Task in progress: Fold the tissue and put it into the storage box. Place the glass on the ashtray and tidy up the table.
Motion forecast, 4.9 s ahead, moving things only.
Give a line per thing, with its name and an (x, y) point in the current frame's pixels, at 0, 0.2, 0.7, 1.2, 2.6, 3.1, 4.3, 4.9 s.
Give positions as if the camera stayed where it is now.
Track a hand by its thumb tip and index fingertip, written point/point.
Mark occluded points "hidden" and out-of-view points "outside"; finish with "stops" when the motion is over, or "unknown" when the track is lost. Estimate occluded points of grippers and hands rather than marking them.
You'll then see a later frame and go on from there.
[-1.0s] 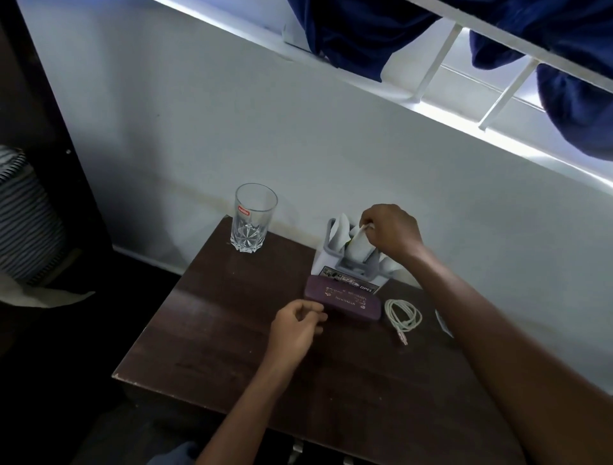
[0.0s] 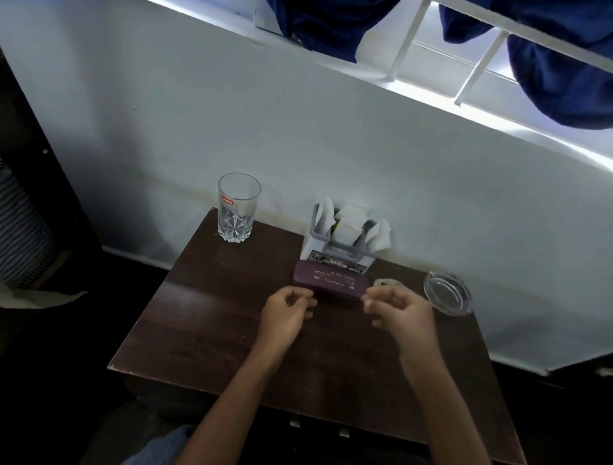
clear drinking glass: (238, 208) (238, 208) (236, 204) (286, 234) (471, 277) (467, 279) stops
round glass ashtray: (447, 292) (447, 292) (447, 292) (447, 292) (447, 292) (447, 292) (447, 292) (422, 278)
left hand: (303, 297)/(313, 295) (295, 299)/(299, 286) (263, 213)/(211, 199) (311, 246)/(274, 221) (391, 329)/(415, 334) (384, 325)/(405, 329) (372, 313)/(390, 313) (359, 302)/(376, 299)
right hand: (365, 304)/(366, 293) (349, 314)/(353, 306) (369, 309)/(368, 305) (364, 302)/(365, 288) (452, 279)/(478, 282) (459, 295)/(494, 292) (474, 315)/(469, 314) (439, 289)/(439, 288)

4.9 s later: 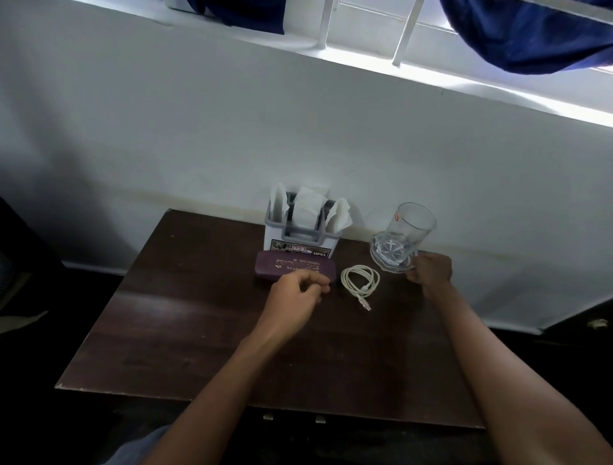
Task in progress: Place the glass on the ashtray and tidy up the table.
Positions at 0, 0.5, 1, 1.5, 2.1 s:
clear drinking glass: (405, 233) (378, 229) (372, 230) stops
round glass ashtray: (393, 253) (366, 250) stops
left hand: (316, 285)/(331, 281) (318, 288)/(331, 285) (299, 297)/(295, 257) (295, 305)/(306, 262) (298, 306)/(306, 265)
right hand: (410, 262)/(409, 260) (388, 252)/(383, 255) (385, 255)/(387, 255) (362, 284)/(361, 284) (373, 285)/(379, 285)

